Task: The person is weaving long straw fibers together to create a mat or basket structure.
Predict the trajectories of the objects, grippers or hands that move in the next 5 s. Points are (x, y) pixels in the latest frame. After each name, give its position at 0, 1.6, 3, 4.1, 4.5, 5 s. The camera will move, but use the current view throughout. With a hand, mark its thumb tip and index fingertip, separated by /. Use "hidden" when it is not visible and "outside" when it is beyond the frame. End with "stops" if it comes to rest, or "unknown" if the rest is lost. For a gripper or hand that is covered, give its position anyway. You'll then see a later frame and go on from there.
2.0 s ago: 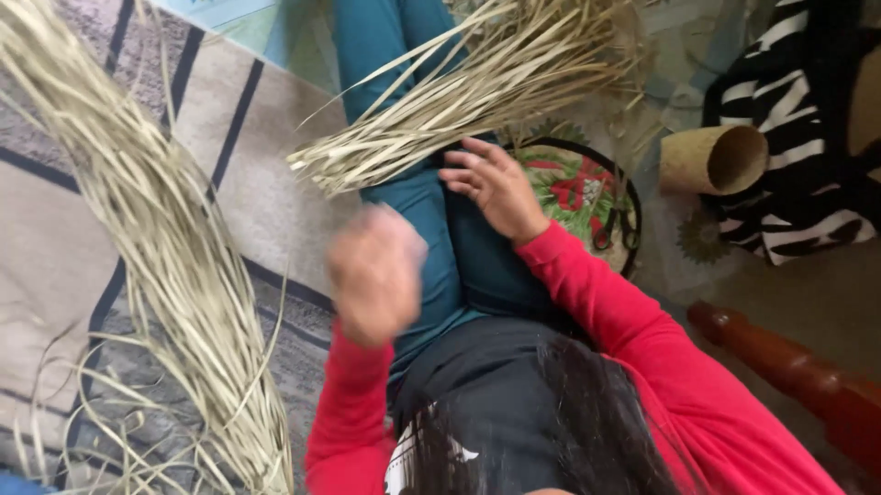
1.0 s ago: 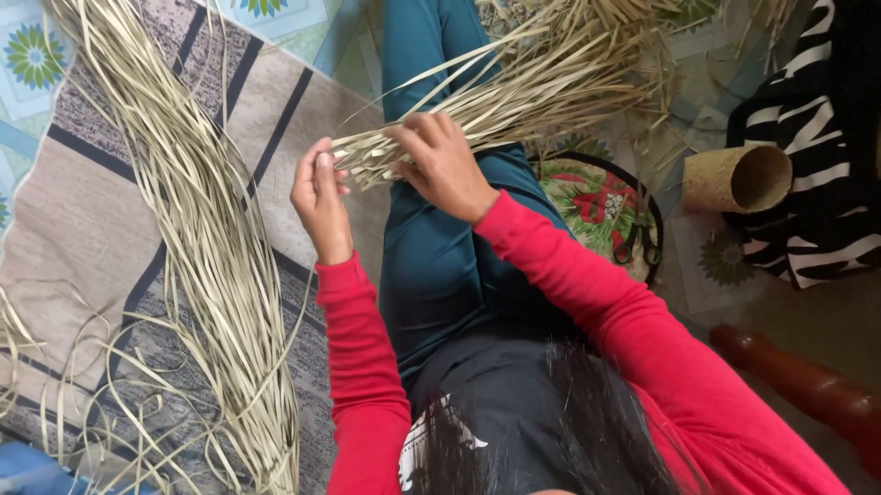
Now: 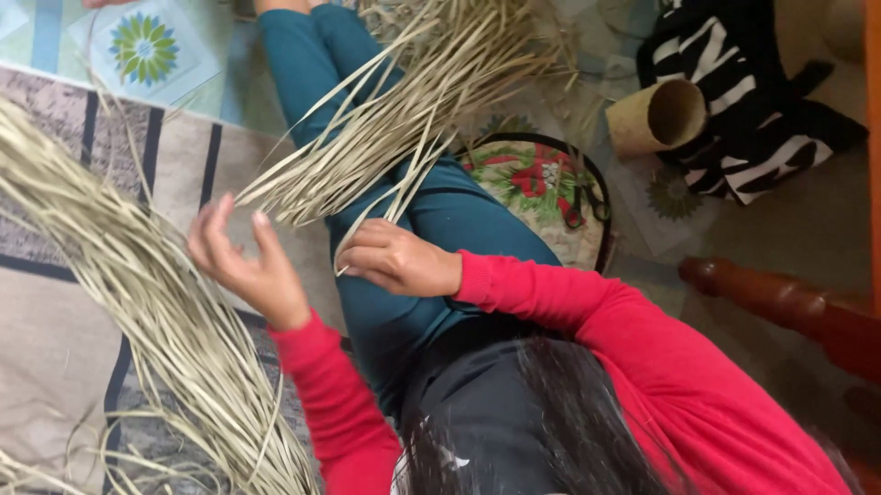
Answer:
bunch of interwoven straw strips: (388, 217) (345, 252) (383, 250) (373, 248) (393, 250) (333, 314)
left hand: (260, 214)/(237, 201) (349, 272)/(365, 266) (393, 258)/(386, 256) (379, 257)/(367, 252) (405, 284)/(408, 281) (347, 327)/(338, 317)
right hand: (345, 271)/(335, 262) (385, 213)/(382, 218) (392, 256)/(391, 266) (384, 265)/(376, 259) (378, 236)/(388, 248) (328, 196)/(318, 176)

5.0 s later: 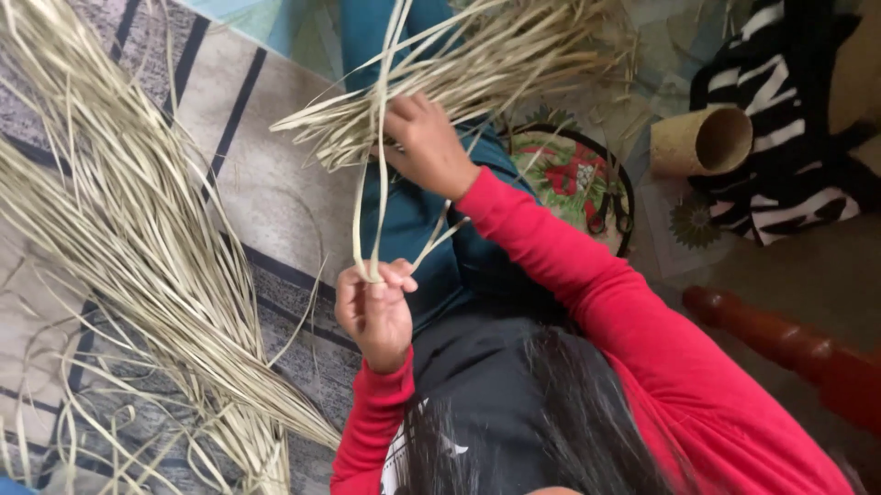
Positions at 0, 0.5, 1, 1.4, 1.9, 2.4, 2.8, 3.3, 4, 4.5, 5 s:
bunch of interwoven straw strips: (372, 268) (397, 230) (403, 228) (440, 226) (448, 226) (462, 245) (453, 244) (441, 230) (440, 229) (440, 231) (455, 251)
left hand: (382, 284)/(377, 273) (399, 249)/(396, 238) (406, 241)/(407, 235) (442, 235)/(442, 234) (456, 242)/(449, 243) (465, 255)/(452, 268) (460, 253)/(453, 263) (443, 240)/(440, 246) (441, 240)/(439, 244) (441, 236)/(440, 237) (463, 256)/(454, 263)
right hand: (382, 149)/(378, 125) (452, 112)/(446, 112) (436, 170)/(442, 190) (450, 229)/(446, 236) (458, 239)/(458, 236) (463, 226)/(458, 235) (398, 206)/(407, 196) (451, 207)/(448, 203) (453, 233)/(453, 229) (446, 233)/(446, 232) (425, 218)/(413, 201)

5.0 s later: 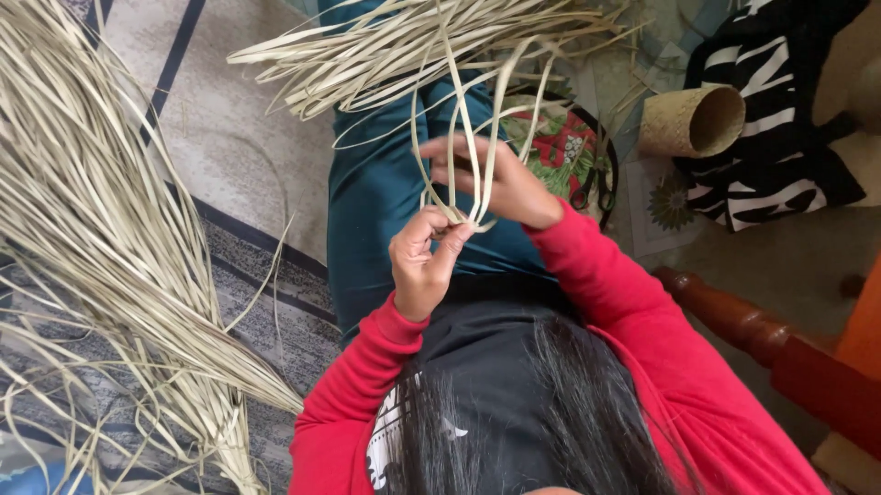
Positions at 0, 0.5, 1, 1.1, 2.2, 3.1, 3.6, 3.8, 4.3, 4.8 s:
bunch of interwoven straw strips: (465, 217) (428, 211) (431, 194) (439, 191) (463, 190) (468, 197) (481, 227) (481, 237) (445, 211) (422, 191)
left hand: (474, 224)/(463, 231) (428, 214)/(424, 231) (424, 197)/(427, 207) (431, 194)/(434, 205) (466, 198)/(461, 206) (472, 202)/(465, 201) (488, 238)/(482, 235) (495, 250)/(487, 247) (440, 220)/(438, 212) (414, 198)/(408, 188)
right hand: (434, 178)/(422, 157) (368, 159)/(373, 152) (526, 197)/(515, 190) (528, 190)/(517, 175) (477, 191)/(474, 194) (475, 199)/(476, 198) (482, 171)/(468, 179) (436, 147)/(425, 138) (378, 114)/(381, 102) (471, 87)/(471, 85)

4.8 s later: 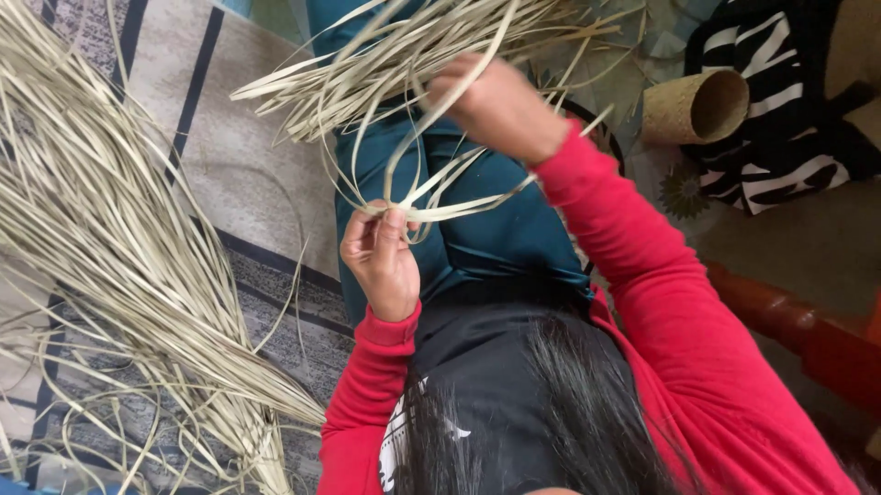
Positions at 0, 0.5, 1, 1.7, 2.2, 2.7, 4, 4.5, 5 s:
bunch of interwoven straw strips: (402, 209) (448, 188) (453, 188) (436, 158) (454, 163) (475, 169) (481, 174) (451, 175) (449, 234)
left hand: (395, 216)/(388, 207) (444, 191)/(442, 184) (452, 197)/(448, 195) (427, 152)/(420, 157) (442, 158)/(435, 155) (475, 168)/(466, 167) (480, 177)/(469, 175) (453, 176)/(437, 174) (453, 233)/(442, 237)
right hand: (444, 104)/(442, 104) (542, 139)/(545, 140) (461, 169)/(462, 165) (572, 171)/(571, 159) (522, 174)/(519, 149) (516, 175)/(514, 159) (495, 189)/(498, 165) (479, 224)/(477, 182) (451, 152)/(445, 146)

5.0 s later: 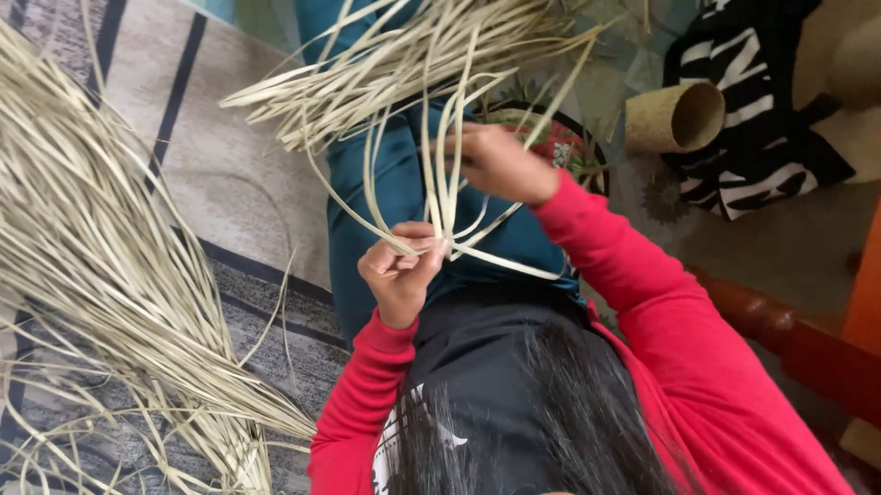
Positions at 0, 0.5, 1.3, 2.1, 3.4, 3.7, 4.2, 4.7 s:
bunch of interwoven straw strips: (443, 241) (426, 247) (432, 220) (457, 213) (465, 218) (463, 216) (469, 217) (471, 216)
left hand: (447, 240)/(436, 244) (428, 251)/(416, 254) (439, 217)/(424, 218) (463, 219)/(451, 220) (471, 228)/(457, 216) (467, 225)/(452, 217) stops
right hand: (443, 160)/(437, 154) (308, 159)/(325, 154) (545, 145)/(544, 141) (461, 189)/(463, 190) (476, 216)/(468, 211) (475, 216)/(476, 205) (493, 234)/(495, 236) (487, 233)/(485, 230)

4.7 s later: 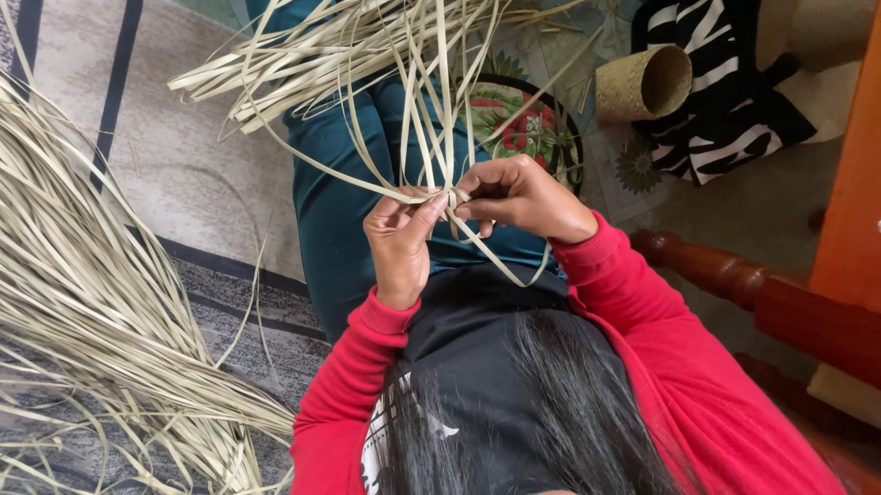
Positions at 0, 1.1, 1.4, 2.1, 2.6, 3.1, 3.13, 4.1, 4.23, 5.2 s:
left hand: (444, 198)/(431, 194) (455, 186)/(441, 188) (465, 192)/(453, 183) (466, 193)/(449, 176) (465, 201)/(446, 187) (451, 195)/(451, 193) (451, 196)/(452, 196) (458, 209)/(464, 235) (456, 204)/(462, 211) (436, 187)/(453, 232)
right hand: (463, 213)/(461, 210) (459, 211)/(463, 189) (466, 207)/(470, 186) (467, 207)/(466, 185) (465, 202)/(480, 193) (464, 195)/(478, 182) (464, 194)/(479, 181) (467, 193)/(471, 171) (462, 198)/(461, 156) (462, 173)/(442, 168)

